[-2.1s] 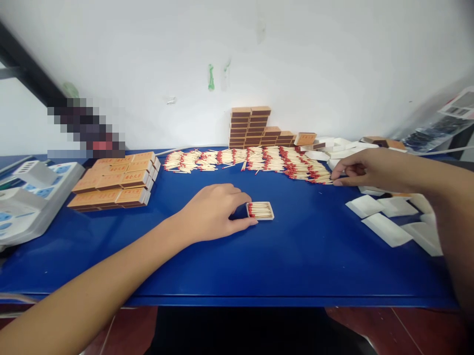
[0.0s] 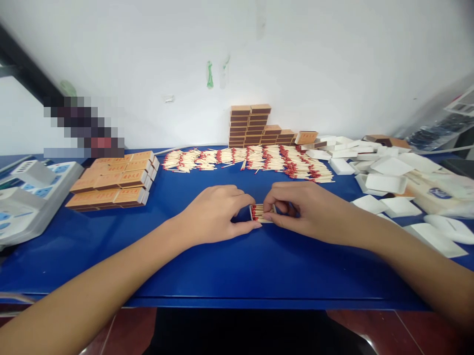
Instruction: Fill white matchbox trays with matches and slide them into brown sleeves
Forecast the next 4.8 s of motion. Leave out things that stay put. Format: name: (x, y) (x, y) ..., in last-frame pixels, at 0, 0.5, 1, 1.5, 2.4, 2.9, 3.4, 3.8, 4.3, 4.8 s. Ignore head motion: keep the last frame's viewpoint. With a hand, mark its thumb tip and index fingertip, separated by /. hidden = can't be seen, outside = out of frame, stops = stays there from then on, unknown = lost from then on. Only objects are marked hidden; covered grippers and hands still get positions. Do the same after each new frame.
white matchbox tray: (262, 213) (260, 214) (260, 214) (260, 214) (261, 213) (260, 213) (261, 214) (263, 213) (260, 211) (247, 198)
red-tipped match: hidden hidden (321, 185) (284, 193) (261, 214) (259, 214) hidden hidden hidden hidden
left hand: (260, 225)/(250, 213) (253, 224)/(248, 213) (252, 225)/(247, 214) (255, 225)/(249, 212) (257, 225)/(248, 213) (259, 224)/(247, 215) (257, 225)/(248, 214) (258, 223)/(247, 213) (254, 221)/(249, 209) (239, 209)/(237, 197)
right hand: (264, 214)/(270, 217) (324, 182)/(333, 181) (319, 187)/(331, 186) (286, 197)/(295, 198) (271, 217)/(277, 219) (265, 219)/(273, 223) (267, 212)/(273, 214) (264, 206)/(271, 208) (326, 150)/(331, 155) (314, 131)/(325, 132)

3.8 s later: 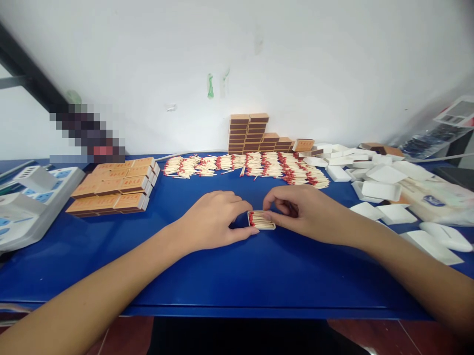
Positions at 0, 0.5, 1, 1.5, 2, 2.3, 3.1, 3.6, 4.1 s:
white matchbox tray: (261, 220) (259, 218) (246, 205) (244, 202) (239, 193) (230, 185) (241, 195) stops
brown matchbox sleeve: hidden hidden hidden hidden (301, 144) (260, 190) (275, 201) (271, 203) (273, 198)
left hand: (257, 230)/(246, 220) (253, 228)/(248, 216) (239, 216)/(236, 204) (238, 213)/(234, 201) (233, 206)/(231, 194) (224, 194)/(221, 187) (235, 204)/(232, 194) (236, 207)/(234, 197) (237, 207)/(235, 195)
right hand: (263, 213)/(269, 215) (322, 159)/(327, 164) (311, 140)/(321, 141) (306, 148)/(317, 147) (317, 135)/(317, 142) (274, 184)/(267, 189) (276, 217)/(263, 184) (272, 199)/(299, 204) (276, 207)/(272, 199)

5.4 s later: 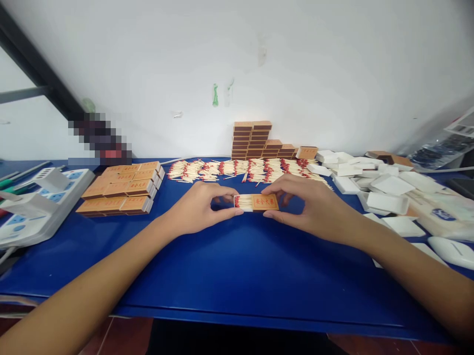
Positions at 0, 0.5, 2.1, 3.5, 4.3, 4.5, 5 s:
brown matchbox sleeve: (265, 202) (249, 212) (84, 203) stops
white matchbox tray: hidden hidden hidden (313, 161) (249, 219) (247, 219) (251, 218)
red-tipped match: hidden hidden hidden hidden (316, 196) (317, 198) (278, 201)
left hand: (242, 211)/(241, 204) (252, 232)/(245, 208) (66, 203)/(60, 189) (226, 208)/(228, 206) (242, 229)/(244, 216) (239, 229)/(243, 216) (244, 230)/(246, 216)
right hand: (267, 212)/(264, 199) (260, 218)/(248, 207) (274, 203)/(270, 206) (313, 168)/(316, 173) (311, 197)/(321, 197) (310, 199)/(323, 200) (276, 204)/(286, 207)

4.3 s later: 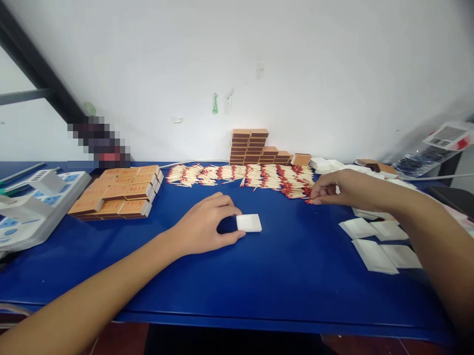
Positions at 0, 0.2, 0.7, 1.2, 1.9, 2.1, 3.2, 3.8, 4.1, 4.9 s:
red-tipped match: (311, 202) (312, 204) (276, 206) (250, 225) (248, 230) (248, 230) hidden hidden hidden hidden
red-tipped match: hidden hidden hidden hidden hidden (308, 205) (253, 231) (252, 231) (251, 231) hidden
right hand: (307, 203)/(316, 203) (306, 204)/(318, 206) (275, 209)/(284, 212) (249, 227)/(254, 229) (298, 204)/(309, 207) (307, 204)/(316, 207) (257, 231)/(259, 234) (251, 231)/(254, 233) (279, 209)/(283, 213) (306, 209)/(310, 213)

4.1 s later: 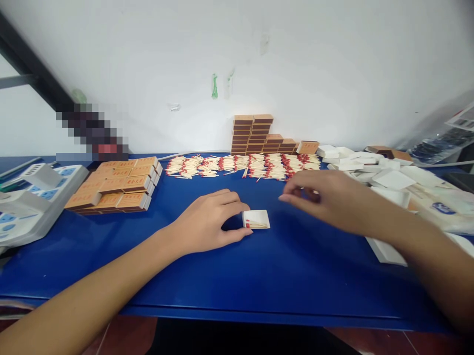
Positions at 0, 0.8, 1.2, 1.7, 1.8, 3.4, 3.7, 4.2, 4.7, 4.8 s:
red-tipped match: hidden (304, 196) (257, 215) (257, 224) hidden hidden hidden hidden hidden hidden
right hand: (285, 200)/(289, 204) (314, 199)/(319, 203) (262, 216)/(266, 221) (266, 220)/(269, 225) (274, 211)/(277, 215) unknown

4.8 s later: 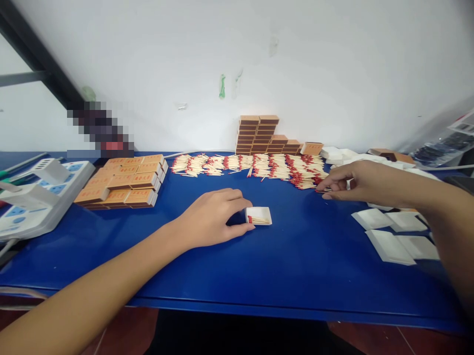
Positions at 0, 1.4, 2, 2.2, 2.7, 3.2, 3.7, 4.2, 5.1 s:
small bunch of red-tipped matches: (321, 192) (323, 195) (286, 200) (269, 210) (265, 218) hidden hidden hidden hidden
red-tipped match: hidden hidden hidden hidden hidden (317, 196) (276, 207) (267, 219) hidden
left hand: (251, 225)/(252, 211) (252, 225)/(253, 212) (255, 226)/(255, 211) (258, 226)/(259, 211) stops
right hand: (318, 197)/(322, 195) (329, 199)/(340, 201) (290, 205)/(300, 210) (275, 216)/(280, 218) (293, 203)/(295, 206) (323, 198)/(329, 201) (283, 210)/(290, 213) (281, 216)/(282, 220) (288, 179)/(287, 181)

